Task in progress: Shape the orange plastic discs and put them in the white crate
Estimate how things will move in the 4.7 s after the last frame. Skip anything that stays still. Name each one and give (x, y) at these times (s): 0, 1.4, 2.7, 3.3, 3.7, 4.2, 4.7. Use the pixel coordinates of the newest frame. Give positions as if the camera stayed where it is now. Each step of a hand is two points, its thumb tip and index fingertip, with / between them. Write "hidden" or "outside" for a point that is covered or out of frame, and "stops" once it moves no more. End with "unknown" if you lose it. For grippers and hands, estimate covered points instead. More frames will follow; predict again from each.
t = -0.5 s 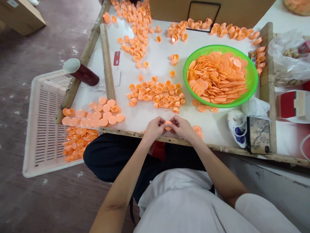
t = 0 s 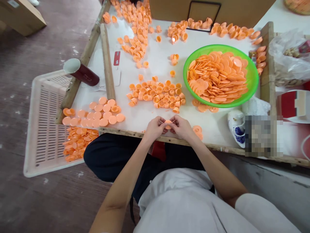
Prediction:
orange plastic disc: (168, 124) (168, 124) (168, 124) (167, 124) (168, 124) (168, 123) (119, 117)
left hand: (169, 123)/(165, 124) (170, 122)/(165, 124) (169, 124)/(164, 125) (169, 124)/(164, 125) (167, 123)/(164, 123) (168, 122)/(165, 124) (126, 120)/(123, 114)
right hand: (169, 124)/(170, 124) (169, 123)/(170, 124) (165, 125)/(170, 124) (165, 122)/(170, 123) (165, 120)/(169, 122) (167, 125)/(170, 123) (205, 128)/(205, 124)

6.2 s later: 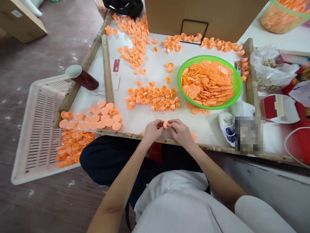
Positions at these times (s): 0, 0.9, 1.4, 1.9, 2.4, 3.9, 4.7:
orange plastic disc: (166, 124) (166, 122) (167, 125) (166, 126) (122, 119) stops
orange plastic disc: (193, 137) (193, 137) (193, 137) (193, 137) (191, 135) (167, 126) (166, 126)
left hand: (164, 127)/(166, 125) (168, 123)/(163, 123) (167, 125)/(164, 125) (163, 126)/(160, 126) (148, 115)/(147, 111) (165, 127)/(168, 124) (164, 127)/(167, 123)
right hand: (170, 127)/(166, 128) (169, 123)/(169, 126) (169, 125)/(165, 122) (169, 127)/(165, 123) (189, 135)/(190, 133) (167, 125)/(167, 125) (166, 125)/(168, 125)

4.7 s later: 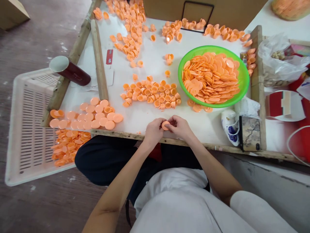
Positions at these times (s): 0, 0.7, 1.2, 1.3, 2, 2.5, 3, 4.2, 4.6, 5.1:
orange plastic disc: (166, 126) (167, 125) (168, 125) (168, 125) (168, 124) (168, 124) (176, 116) (168, 122) (168, 125) (168, 124)
right hand: (166, 125)/(168, 125) (168, 125)/(170, 125) (168, 124)/(170, 124) (168, 124)/(170, 124) (168, 123)/(170, 124) (167, 123)/(170, 123) (176, 115)/(178, 116) (168, 121)/(170, 122) (168, 124)/(169, 123) (166, 123)/(169, 124)

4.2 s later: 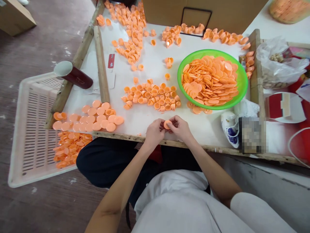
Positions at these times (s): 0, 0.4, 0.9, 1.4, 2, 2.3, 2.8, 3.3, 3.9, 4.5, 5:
right hand: (167, 124)/(170, 124) (167, 126)/(169, 126) (166, 126)/(169, 126) (166, 125)/(169, 125) (166, 128)/(165, 126) (167, 128)/(166, 126) (167, 123)/(166, 121) (167, 124)/(166, 122) (167, 124)/(166, 123) (167, 126)/(167, 125) (165, 132)/(166, 128)

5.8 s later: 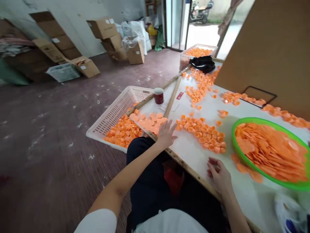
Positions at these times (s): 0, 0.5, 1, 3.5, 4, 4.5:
bunch of assembled orange discs: (150, 122) (133, 116) (127, 124) hidden hidden hidden
left hand: (173, 135)/(174, 124) (148, 122)/(146, 116) (139, 116)/(134, 109) unknown
right hand: (206, 160)/(208, 158) (204, 159)/(207, 159) (204, 159)/(208, 159) (179, 145)/(179, 142) (177, 140)/(176, 139) (178, 131)/(182, 124)

